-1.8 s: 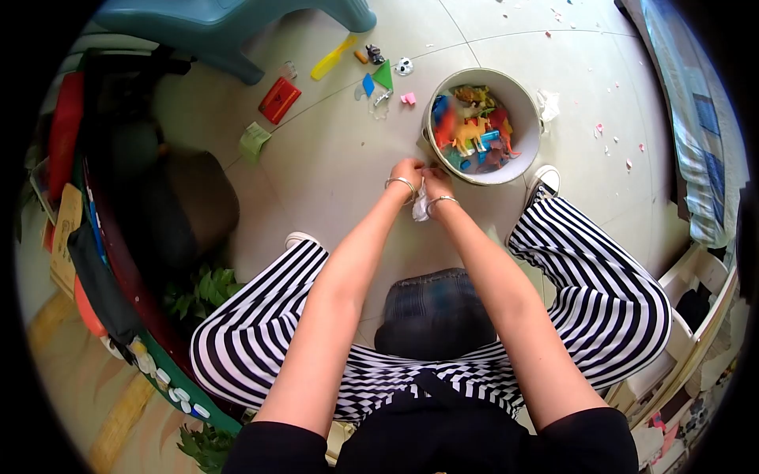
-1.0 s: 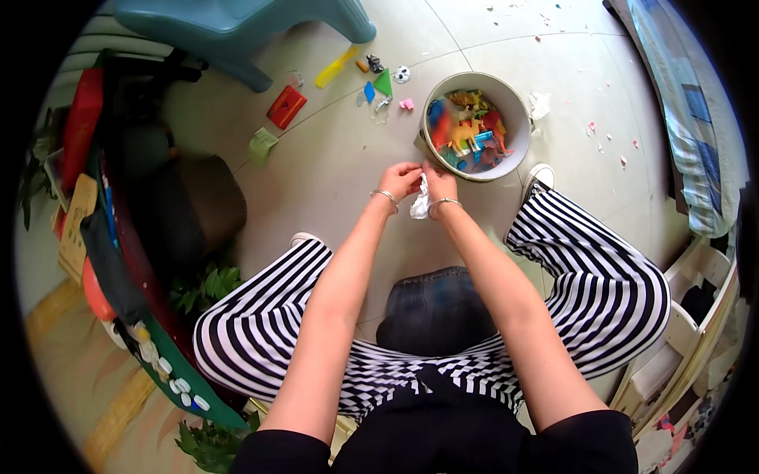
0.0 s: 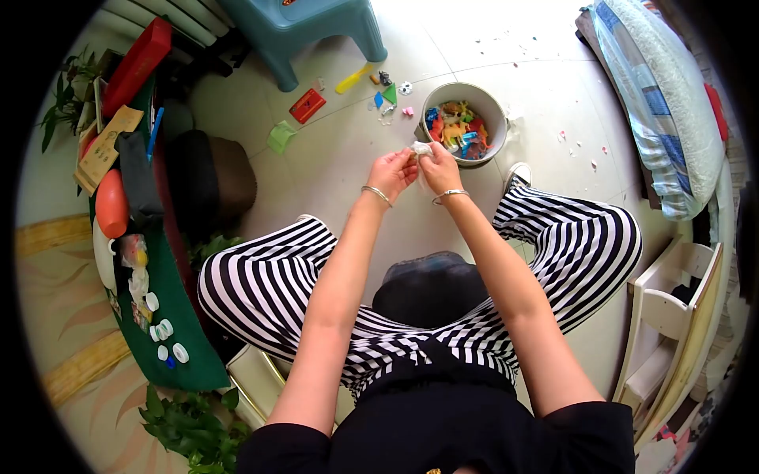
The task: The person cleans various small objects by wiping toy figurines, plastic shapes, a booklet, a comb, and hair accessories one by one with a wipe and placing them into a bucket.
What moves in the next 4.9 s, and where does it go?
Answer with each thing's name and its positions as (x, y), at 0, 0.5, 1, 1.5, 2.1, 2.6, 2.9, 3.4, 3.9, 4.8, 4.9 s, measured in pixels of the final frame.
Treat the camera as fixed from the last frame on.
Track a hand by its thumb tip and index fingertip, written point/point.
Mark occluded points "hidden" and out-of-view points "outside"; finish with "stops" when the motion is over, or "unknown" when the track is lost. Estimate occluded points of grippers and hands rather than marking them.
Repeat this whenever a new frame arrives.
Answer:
white wipe: (421, 150) (470, 165) (392, 149) (387, 116) (382, 132) (396, 126) (402, 144) (432, 109) (426, 89) (426, 92) (440, 85)
small metal hair clip: (388, 110) (388, 110) (388, 110) (388, 110) (385, 105) (395, 98) (403, 109) (407, 108) (418, 126) (402, 109) (400, 103)
left hand: (405, 150)/(412, 151) (458, 136)/(461, 144) (386, 134)/(387, 134) (380, 111)/(382, 108) (381, 111)/(383, 111) (393, 103)/(394, 103) (402, 116)/(404, 117) (398, 113)/(404, 101) (414, 122)/(422, 117) (395, 116)/(405, 103) (390, 110)/(399, 98)
right hand: (422, 154)/(423, 150) (480, 147)/(479, 143) (395, 133)/(394, 130) (388, 110)/(388, 108) (382, 118)/(382, 119) (407, 125)/(410, 113) (422, 152)/(418, 138) (422, 93)/(424, 88) (427, 97)/(430, 90) (425, 100)/(429, 87) (437, 95)/(438, 86)

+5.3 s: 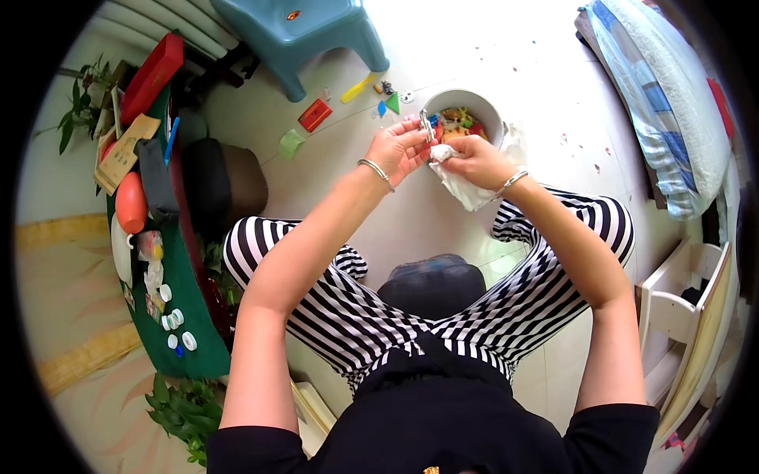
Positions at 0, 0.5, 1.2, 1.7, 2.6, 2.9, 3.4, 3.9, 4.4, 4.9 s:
white wipe: (460, 181) (478, 157) (392, 174) (383, 138) (377, 141) (416, 159) (406, 115) (417, 84) (396, 100) (420, 127)
clear plastic piece: hidden (387, 126) (387, 126) (387, 126) (380, 130) (375, 133) (397, 144) (384, 145) (388, 138) (376, 138)
left hand: (425, 131)/(425, 122) (461, 133)/(466, 136) (386, 156)/(386, 155) (366, 130)/(370, 127) (360, 110)/(379, 113) (356, 94)/(394, 108) (386, 112)/(416, 131) (363, 105)/(395, 126) (362, 99)/(404, 105) (366, 112)/(395, 104)
right hand: (442, 163)/(439, 163) (471, 134)/(470, 134) (383, 153)/(389, 159) (391, 123)/(392, 129) (370, 121)/(370, 126) (393, 121)/(400, 115) (404, 116)/(408, 105) (405, 84)/(411, 78) (385, 97)/(390, 92) (379, 140)/(377, 129)

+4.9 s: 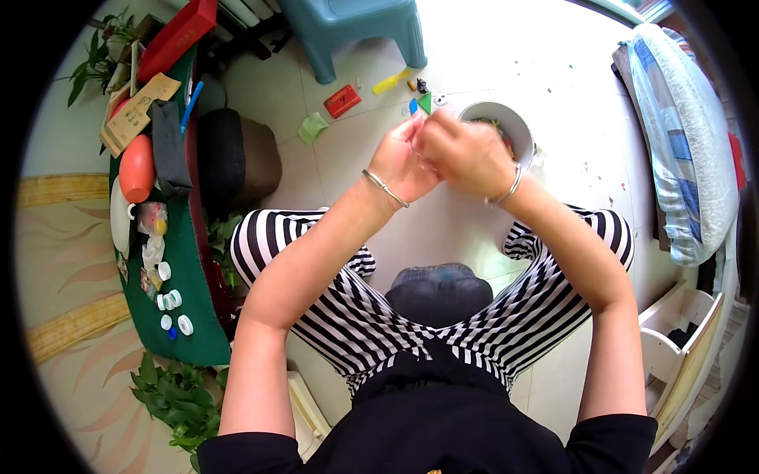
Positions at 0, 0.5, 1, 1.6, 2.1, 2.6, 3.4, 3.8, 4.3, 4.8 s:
white wipe: (476, 145) (488, 172) (498, 195) (501, 185) (425, 158) (412, 123) (422, 112) (484, 144) (482, 132) (477, 128)
blue plastic rhombus: (413, 105) (413, 105) (413, 105) (413, 105) (413, 105) (413, 105) (412, 91) (447, 96) (458, 105) (459, 146)
left hand: (421, 116)/(454, 115) (407, 113)/(448, 115) (463, 136)/(467, 133) (485, 148)/(481, 152) (421, 134)/(422, 133) (406, 109)/(407, 105) (404, 93)/(407, 95) (431, 93)/(451, 100) (442, 113)/(460, 119) (447, 122)/(467, 127)
right hand: (431, 150)/(433, 138) (438, 150)/(431, 145) (482, 163)/(476, 164) (502, 163)/(500, 161) (424, 137)/(422, 139) (416, 107)/(417, 107) (408, 95)/(410, 101) (451, 108)/(452, 119) (474, 129)/(479, 121) (474, 126)/(471, 116)

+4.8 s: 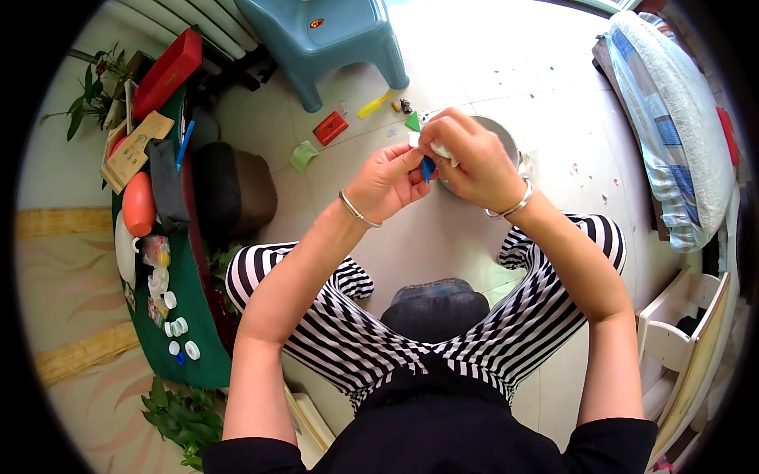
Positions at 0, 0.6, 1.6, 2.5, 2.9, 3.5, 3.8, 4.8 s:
white wipe: (440, 150) (444, 128) (416, 139) (461, 208) (494, 206) (450, 187) (395, 160) (393, 166)
blue plastic rhombus: (427, 168) (406, 150) (398, 154) (426, 158) (482, 157) hidden hidden hidden
left hand: (413, 147)/(435, 148) (396, 130)/(414, 135) (391, 138)/(411, 137) (422, 143)/(442, 139) (477, 169)/(484, 168) (441, 161)/(449, 156) (390, 143)/(393, 137) (392, 139)/(390, 137)
right hand: (438, 148)/(433, 139) (433, 126)/(434, 120) (417, 144)/(416, 131) (436, 171)/(435, 181) (482, 168)/(480, 177) (439, 149)/(439, 161) (390, 136)/(390, 139) (396, 142)/(397, 140)

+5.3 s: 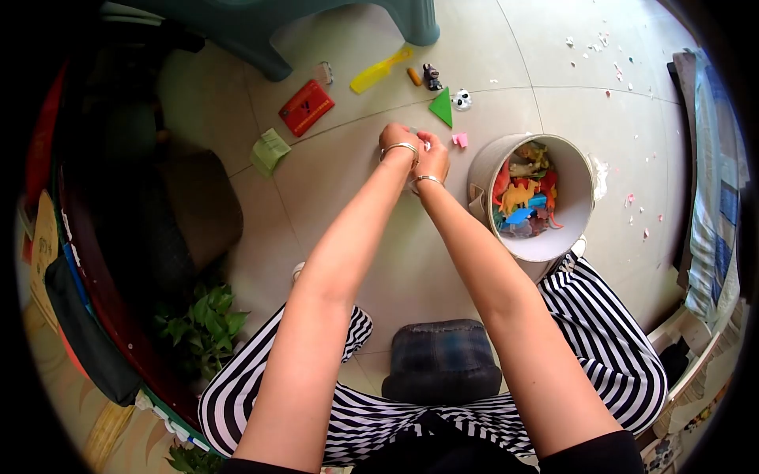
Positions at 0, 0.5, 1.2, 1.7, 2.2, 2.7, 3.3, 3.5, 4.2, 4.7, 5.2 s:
white wipe: (425, 146) (410, 183) (511, 444) outside outside outside outside (517, 471) (534, 430) (548, 392) (590, 356)
flat gray oval piece: hidden hidden (504, 409) outside outside outside (475, 472) (466, 454) (458, 430) (545, 356) hidden
left hand: (410, 138)/(407, 132) (414, 139)/(411, 138) (483, 432)/(502, 401) outside outside outside/(494, 471) outside/(502, 471) (458, 469)/(494, 451) (446, 447)/(483, 421) (548, 363)/(566, 343) (608, 346)/(606, 332)
right hand: (418, 141)/(419, 135) (417, 143)/(423, 144) (499, 447)/(493, 437) outside outside outside outside (502, 471)/outside (519, 428)/(536, 433) (564, 381)/(556, 367) (613, 344)/(612, 329)

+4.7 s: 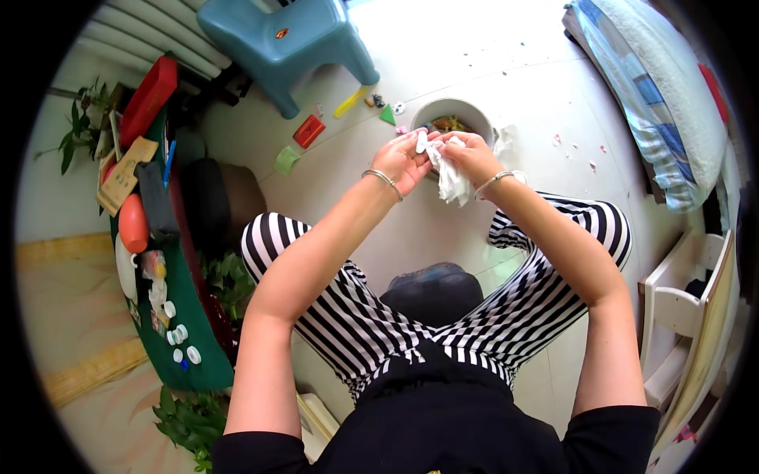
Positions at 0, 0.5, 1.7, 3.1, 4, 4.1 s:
white wipe: (451, 175) (482, 159) (382, 169) (361, 128) (363, 135) (375, 126)
green plastic triangle: (388, 115) (388, 115) (388, 115) (360, 104) (369, 163) (374, 160)
left hand: (416, 134)/(428, 130) (474, 135)/(478, 138) (375, 159)/(378, 158) (348, 105)/(359, 108) (347, 141)/(376, 135) (352, 143)/(378, 139)
right hand: (439, 146)/(433, 145) (480, 135)/(479, 134) (380, 151)/(383, 156) (355, 112)/(363, 115) (373, 139)/(371, 132) (380, 126)/(379, 120)

